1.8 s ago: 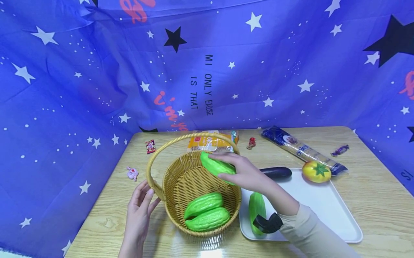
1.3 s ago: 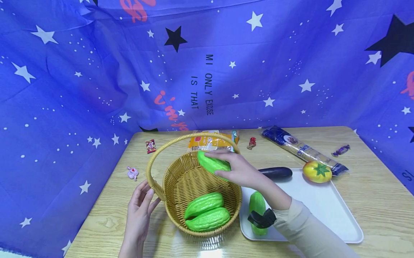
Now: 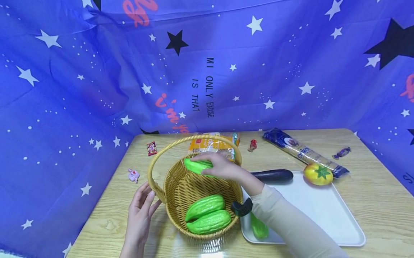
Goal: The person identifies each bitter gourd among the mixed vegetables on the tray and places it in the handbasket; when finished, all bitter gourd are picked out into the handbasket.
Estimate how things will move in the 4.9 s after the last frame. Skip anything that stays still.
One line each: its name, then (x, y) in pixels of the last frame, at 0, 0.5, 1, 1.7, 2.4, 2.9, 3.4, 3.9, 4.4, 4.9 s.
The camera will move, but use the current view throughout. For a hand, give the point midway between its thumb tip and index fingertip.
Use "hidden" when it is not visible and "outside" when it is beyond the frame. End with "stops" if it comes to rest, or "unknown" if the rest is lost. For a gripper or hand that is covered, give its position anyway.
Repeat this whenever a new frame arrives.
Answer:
green bitter gourd: (199, 168) (199, 170) (199, 184) (195, 193) stops
right hand: (203, 165) (203, 168) (201, 182) (198, 192) (200, 190) (196, 180) (199, 176) (202, 174) (206, 172) (210, 172)

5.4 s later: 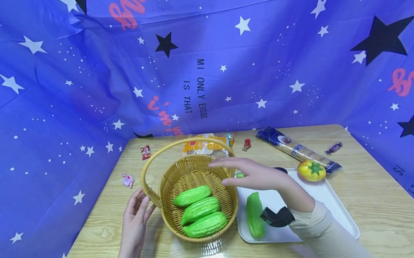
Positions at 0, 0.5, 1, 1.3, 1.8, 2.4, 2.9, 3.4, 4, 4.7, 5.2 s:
green bitter gourd: (256, 216) (256, 216) (256, 216) (256, 216) (253, 215) (255, 207) (256, 197) (246, 192) (222, 175) (192, 170) (189, 175)
right hand: (221, 172) (252, 167) (261, 187) (258, 197) (256, 203) (260, 198) (260, 190) (250, 187) (225, 173) (200, 167) (197, 172)

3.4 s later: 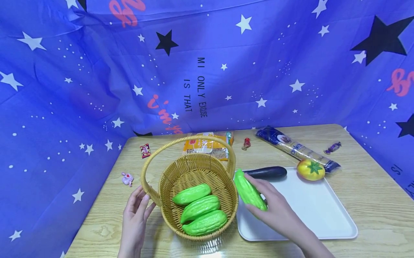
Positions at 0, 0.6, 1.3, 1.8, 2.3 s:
green bitter gourd: (250, 191) (222, 173) (192, 168) (189, 173) (191, 177)
right hand: (250, 186) (225, 172) (200, 165) (197, 171) (200, 175)

